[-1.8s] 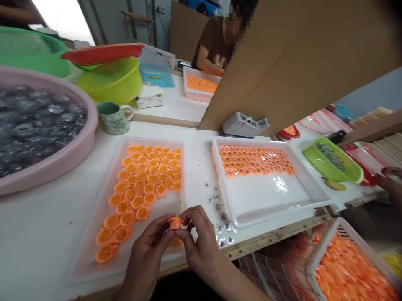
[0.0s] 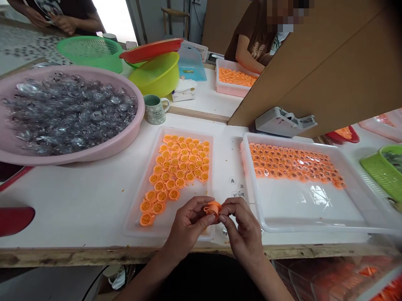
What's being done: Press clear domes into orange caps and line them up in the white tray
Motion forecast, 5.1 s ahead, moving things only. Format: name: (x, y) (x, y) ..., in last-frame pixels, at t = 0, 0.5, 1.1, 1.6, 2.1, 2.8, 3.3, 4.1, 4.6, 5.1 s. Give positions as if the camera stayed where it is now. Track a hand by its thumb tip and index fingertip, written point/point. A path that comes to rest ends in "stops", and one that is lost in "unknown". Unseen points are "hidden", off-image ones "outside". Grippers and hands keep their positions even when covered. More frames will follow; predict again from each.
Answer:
orange cap: (213, 209) (209, 208) (212, 210) (272, 183) (266, 183) (257, 182) (257, 182) (257, 182) hidden hidden
orange cap: (174, 194) (174, 194) (174, 194) (174, 194) (174, 195) (191, 202) (200, 206) (204, 207) (209, 212) (209, 211)
clear plastic dome: hidden hidden hidden hidden hidden hidden (227, 204) (219, 209) (210, 208) (209, 206)
left hand: (217, 215)/(216, 205) (215, 213)/(216, 203) (212, 214)/(215, 204) (202, 201)/(199, 196) (173, 199)/(174, 194) (189, 207)/(193, 201) (206, 213)/(202, 205) (206, 207)/(207, 200) (214, 207)/(215, 203) (211, 203)/(214, 203)
right hand: (224, 214)/(220, 218) (215, 214)/(215, 212) (218, 215)/(216, 211) (269, 178)/(272, 182) (259, 183)/(259, 184) (228, 198)/(219, 189) (226, 203)/(227, 199) (218, 211)/(220, 203) (209, 207)/(213, 207) (208, 203)/(210, 204)

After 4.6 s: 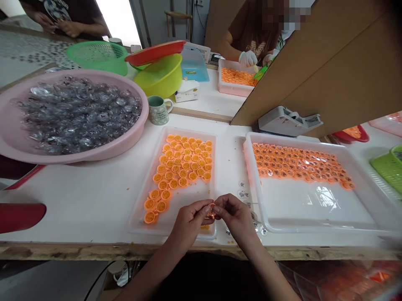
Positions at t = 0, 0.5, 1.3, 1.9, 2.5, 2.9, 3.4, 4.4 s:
left hand: (216, 205)/(218, 201) (214, 201)/(217, 202) (209, 207)/(208, 196) (213, 213)/(213, 200) (215, 211)/(216, 198) (214, 211)/(216, 199) (214, 213)/(218, 204) (210, 212)/(216, 204)
right hand: (212, 205)/(216, 206) (211, 202)/(213, 202) (212, 215)/(214, 212) (220, 213)/(215, 213) (221, 209)/(218, 212) (222, 209)/(216, 209) (224, 218)/(213, 213) (219, 216)/(216, 217)

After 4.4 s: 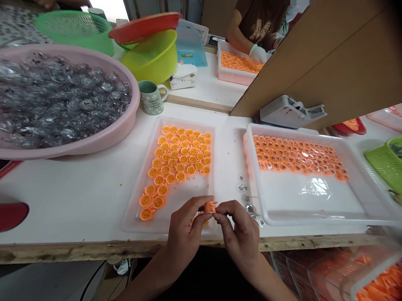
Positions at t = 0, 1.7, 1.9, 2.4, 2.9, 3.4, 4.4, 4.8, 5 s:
orange cap: (210, 207) hidden (272, 175) stops
orange cap: (146, 214) (147, 214) (148, 211) (155, 217) (197, 198) (202, 206) (210, 203) stops
left hand: (210, 210)/(216, 202) (148, 213)/(141, 218) (151, 211)/(142, 220) (155, 212)/(154, 216) (191, 202)/(199, 196) (203, 209)/(204, 206) (215, 206)/(214, 196) (213, 209)/(214, 199) (213, 210)/(213, 196)
right hand: (220, 213)/(217, 215) (258, 191)/(255, 191) (241, 221)/(234, 221) (231, 225)/(224, 221) (238, 214)/(230, 213) (228, 229)/(224, 234) (212, 205)/(215, 204) (215, 207)/(217, 204) (218, 210)/(218, 205)

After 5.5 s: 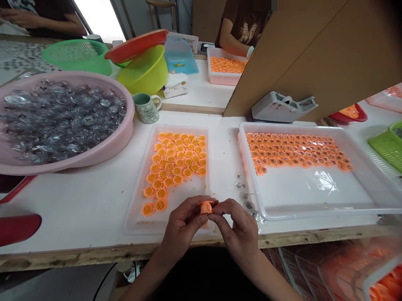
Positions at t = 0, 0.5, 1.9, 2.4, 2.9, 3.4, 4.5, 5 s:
orange cap: (206, 207) (204, 211) (271, 168) hidden hidden hidden hidden hidden
orange cap: (160, 205) (160, 205) hidden (202, 202) (186, 212) (194, 203) (193, 202) (197, 203)
right hand: (213, 213)/(212, 216) (212, 215)/(210, 220) (270, 163)/(270, 166) (244, 189)/(240, 187) (199, 198)/(198, 203) (235, 194)/(233, 179) (217, 199)/(219, 196) (209, 203)/(210, 201)

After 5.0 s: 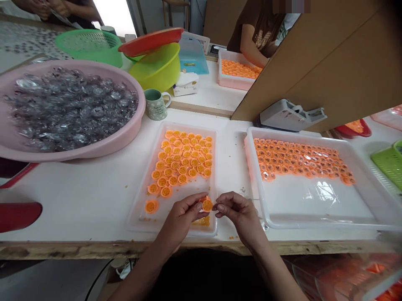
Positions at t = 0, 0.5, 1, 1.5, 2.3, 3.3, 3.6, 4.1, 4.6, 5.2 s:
orange cap: (207, 205) (211, 205) (207, 205) (207, 208) (210, 208) (208, 209) (205, 210) (293, 181) (283, 175) hidden
orange cap: (151, 207) (151, 207) (151, 207) (151, 207) (151, 207) (151, 207) (151, 207) (150, 207) (149, 207) (166, 207)
left hand: (206, 201)/(209, 194) (212, 211)/(216, 200) (213, 212)/(212, 199) (212, 212)/(214, 205) (209, 212)/(215, 205) (209, 208)/(210, 208) (208, 205)/(211, 209) unknown
right hand: (217, 205)/(218, 203) (211, 207)/(216, 208) (213, 209)/(216, 211) (213, 210)/(214, 212) (217, 214)/(212, 203) (211, 215)/(208, 207) (208, 211)/(205, 206) (295, 176)/(293, 179) (288, 165)/(287, 167) (241, 218)/(233, 217)

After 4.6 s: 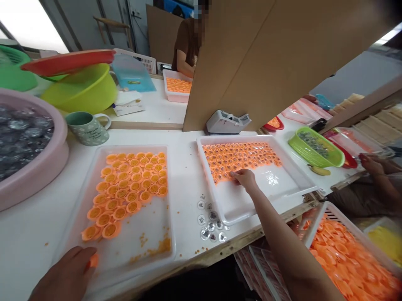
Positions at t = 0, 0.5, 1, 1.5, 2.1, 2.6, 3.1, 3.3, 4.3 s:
orange cap: (93, 260) (112, 253) (132, 246) (151, 236) (156, 239) (154, 237) (162, 236) (166, 236) (163, 241)
clear plastic dome: hidden hidden (189, 226) (189, 225) (169, 237) (172, 230) (169, 231) hidden hidden
left hand: (89, 256)/(99, 257) (139, 234)/(146, 239) (132, 249)/(138, 253) (153, 240)/(159, 226) (163, 242)/(166, 229) (163, 245)/(165, 226) (169, 242)/(174, 225) (168, 244)/(175, 225) (163, 244)/(172, 231)
right hand: (234, 165)/(235, 167) (204, 229)/(195, 232) (191, 226)/(187, 223) (188, 225)/(189, 221) (171, 234)/(174, 228) (171, 233)/(173, 226) (166, 235)/(172, 230) (167, 234)/(173, 232) (176, 244)/(172, 241)

